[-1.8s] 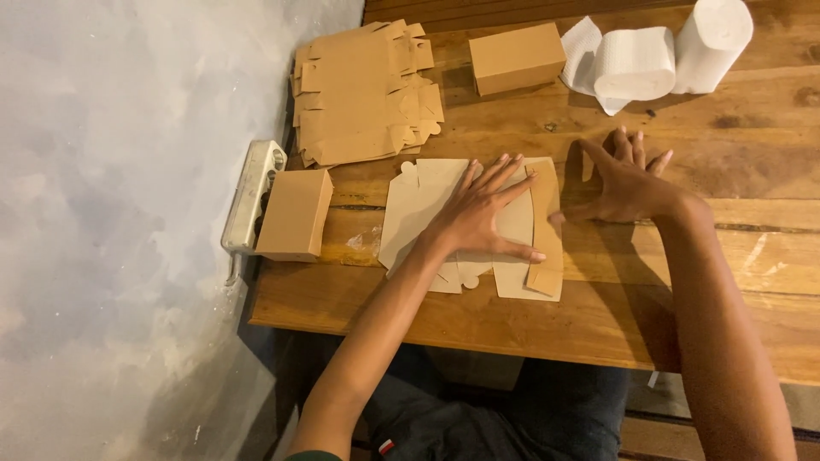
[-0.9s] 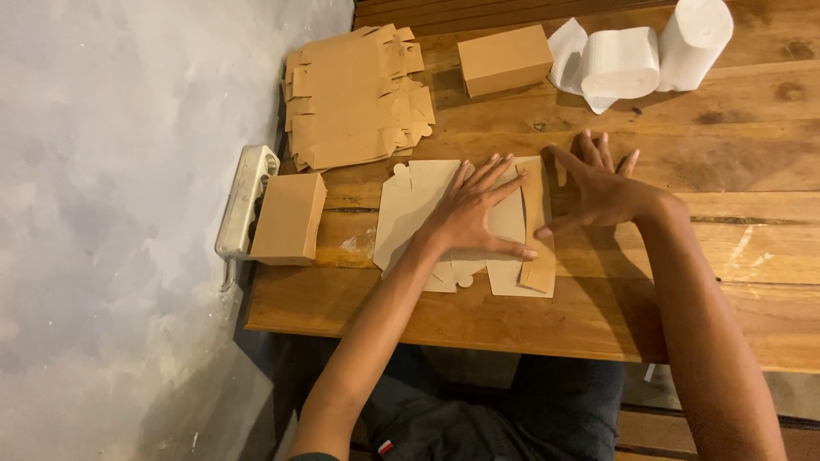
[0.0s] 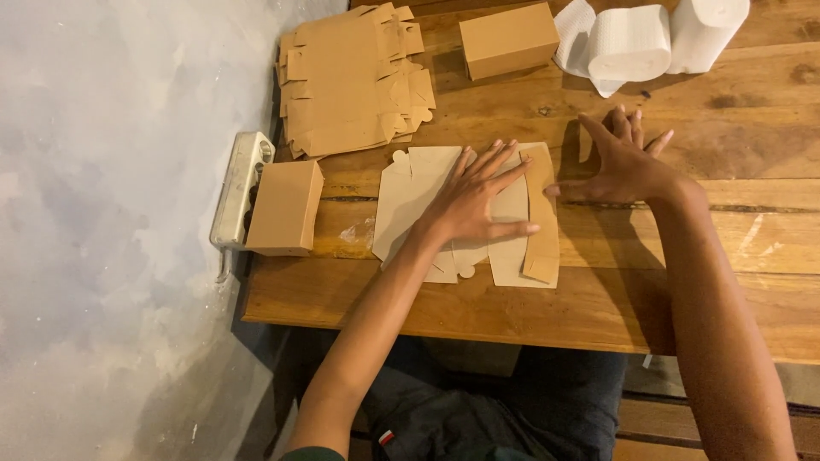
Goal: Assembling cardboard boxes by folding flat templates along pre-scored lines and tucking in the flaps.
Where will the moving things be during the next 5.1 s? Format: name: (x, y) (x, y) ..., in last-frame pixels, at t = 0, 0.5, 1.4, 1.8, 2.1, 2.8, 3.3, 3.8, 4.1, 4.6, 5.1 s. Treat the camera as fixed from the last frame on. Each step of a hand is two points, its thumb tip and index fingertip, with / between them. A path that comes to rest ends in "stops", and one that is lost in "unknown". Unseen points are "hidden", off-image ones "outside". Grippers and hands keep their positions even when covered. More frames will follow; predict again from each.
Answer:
flat die-cut cardboard box template: (468, 214) (468, 213) (467, 213) (467, 214) (466, 214) (469, 214) (469, 213) (467, 214) (467, 214) (470, 215) (496, 171)
left hand: (535, 229)/(533, 160) (534, 215)/(533, 160) (534, 215)/(533, 160) (533, 215)/(533, 159) (534, 215)/(532, 162) (535, 215)/(534, 162) (533, 215)/(534, 162) (531, 215)/(531, 161) (528, 209)/(525, 155) (422, 155)/(439, 126) (323, 130)/(348, 122)
right hand: (546, 196)/(577, 112) (553, 251)/(552, 134) (544, 184)/(575, 106) (546, 186)/(574, 109) (551, 221)/(558, 126) (552, 228)/(553, 126) (550, 174)/(573, 110) (547, 224)/(548, 138) (558, 262)/(541, 176) (581, 228)/(559, 219) (633, 142)/(648, 131)

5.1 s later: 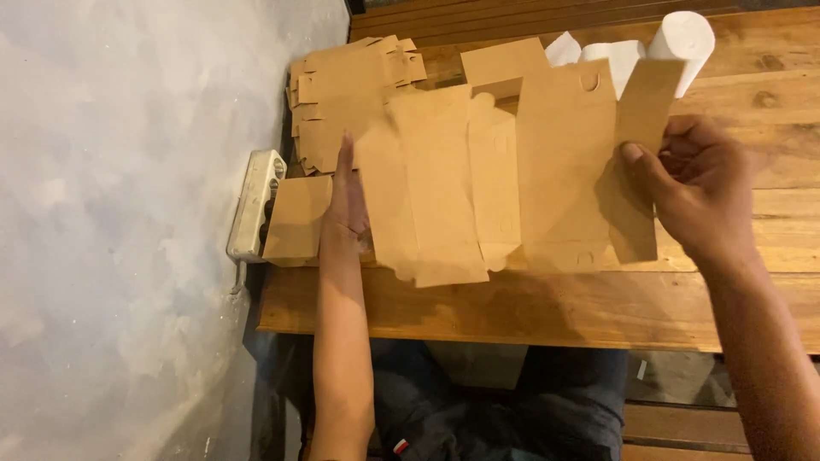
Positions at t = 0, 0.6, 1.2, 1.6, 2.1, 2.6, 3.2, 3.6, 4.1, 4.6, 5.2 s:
flat die-cut cardboard box template: (506, 179) (486, 234) (483, 235) (479, 239) stops
left hand: (344, 144)/(363, 138) (454, 168)/(447, 149) (551, 288)/(543, 185) (553, 279)/(544, 196) (550, 284)/(534, 199) (540, 249)/(535, 195) (539, 240)/(535, 194) stops
right hand: (628, 150)/(640, 141) (566, 217)/(576, 204) (564, 226)/(558, 204) (551, 266)/(558, 195) (547, 254)/(560, 185) (544, 198)/(556, 153) (542, 245)/(550, 192) (551, 277)/(561, 233) (547, 246)/(556, 200) (543, 192)/(553, 154) (548, 254)/(557, 197)

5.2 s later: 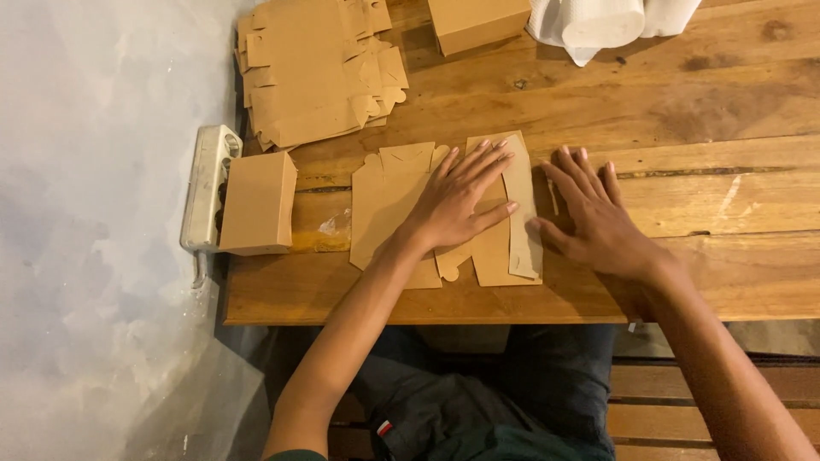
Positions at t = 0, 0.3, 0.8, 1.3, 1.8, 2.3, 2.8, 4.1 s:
right hand: (529, 228)/(538, 162) (534, 256)/(548, 181) (530, 209)/(551, 142) (530, 165)/(545, 113) (527, 213)/(539, 147) (532, 244)/(539, 174) (524, 182)/(540, 123) (532, 251)/(542, 182)

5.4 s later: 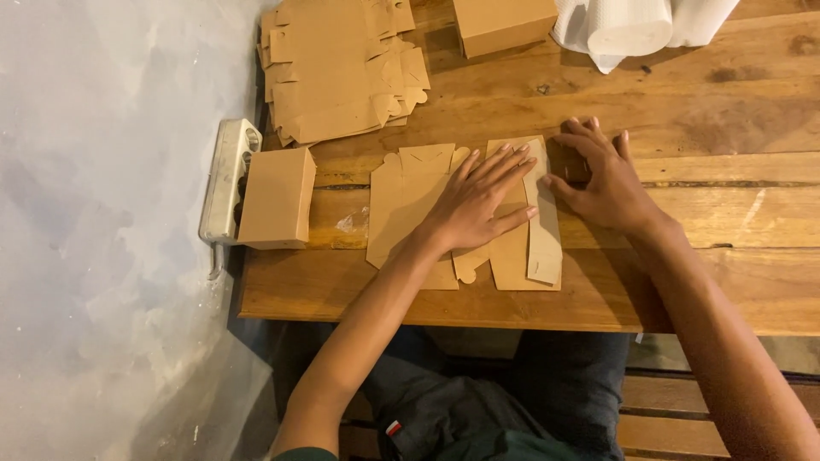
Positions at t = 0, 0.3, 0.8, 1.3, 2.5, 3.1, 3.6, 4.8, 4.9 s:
flat die-cut cardboard box template: (464, 215) (461, 215) (464, 216) (465, 214) (498, 151) (512, 177) (495, 183) stops
left hand: (537, 213)/(536, 164) (536, 213)/(534, 162) (537, 211)/(536, 159) (537, 214)/(536, 163) (356, 119)/(414, 127) (471, 168)/(465, 133) (514, 230)/(503, 201) (539, 300)/(534, 271) (542, 302)/(534, 272)
right hand: (545, 183)/(554, 136) (549, 231)/(553, 175) (551, 242)/(556, 180) (549, 171)/(558, 133) (625, 138)/(635, 153) (548, 249)/(554, 240) (589, 266)/(581, 239) (543, 268)/(554, 204) (546, 258)/(555, 201)

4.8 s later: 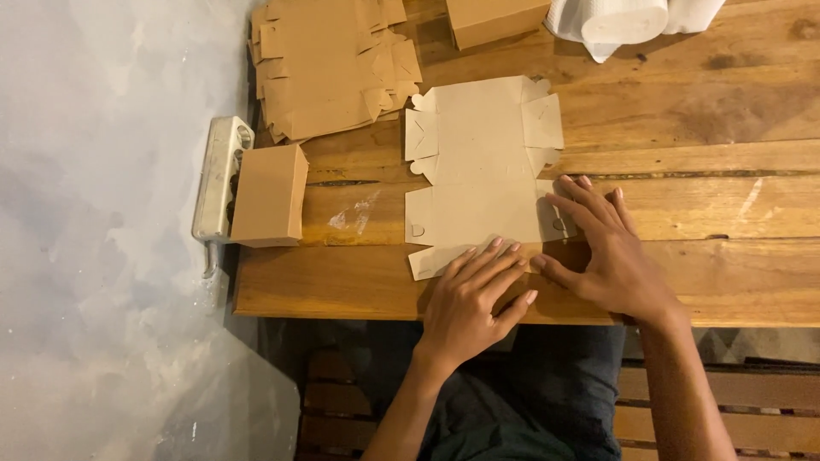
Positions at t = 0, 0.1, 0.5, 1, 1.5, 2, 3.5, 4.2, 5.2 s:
right hand: (536, 261)/(547, 196) (539, 252)/(548, 194) (538, 245)/(549, 194) (541, 269)/(544, 196) (532, 263)/(545, 195) (535, 254)/(547, 196) stops

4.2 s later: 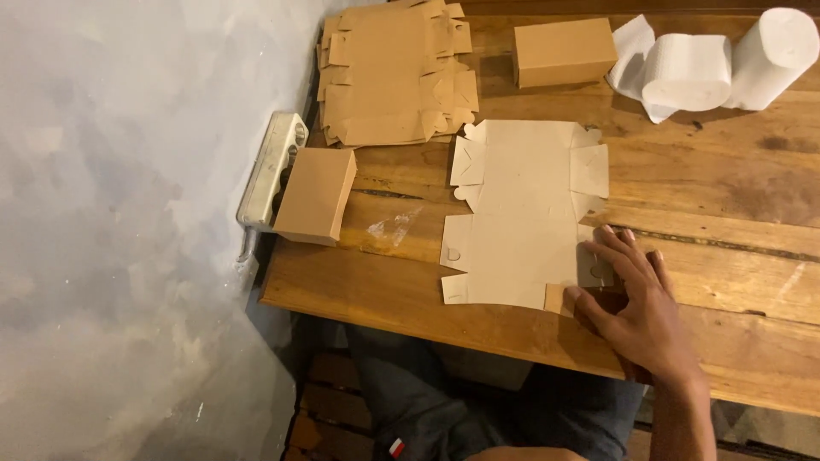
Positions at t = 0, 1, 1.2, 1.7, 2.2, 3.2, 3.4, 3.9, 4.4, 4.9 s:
right hand: (570, 291)/(583, 245) (571, 297)/(581, 251) (573, 286)/(581, 252) (563, 313)/(560, 259) (537, 319)/(484, 290) (532, 321)/(488, 296) stops

